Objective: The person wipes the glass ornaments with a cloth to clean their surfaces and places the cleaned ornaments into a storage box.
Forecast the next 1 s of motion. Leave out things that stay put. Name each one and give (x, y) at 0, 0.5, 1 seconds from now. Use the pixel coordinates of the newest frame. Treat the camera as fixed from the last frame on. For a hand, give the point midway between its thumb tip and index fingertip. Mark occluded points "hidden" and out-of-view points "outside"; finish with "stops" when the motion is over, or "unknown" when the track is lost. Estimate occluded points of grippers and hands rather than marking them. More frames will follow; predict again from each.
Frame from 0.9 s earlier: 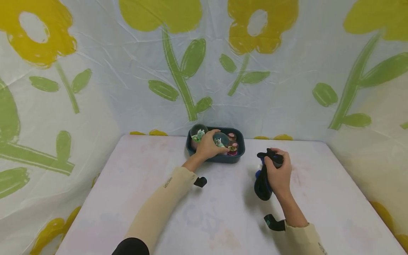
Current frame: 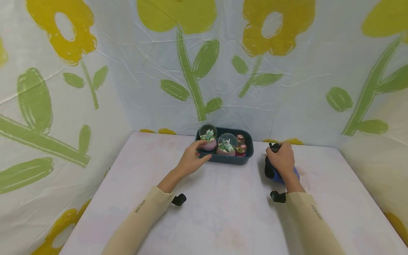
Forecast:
blue and black cloth: (278, 166) (269, 168) (271, 166)
left hand: (216, 148) (202, 148) (198, 152)
right hand: (281, 148) (269, 159) (271, 156)

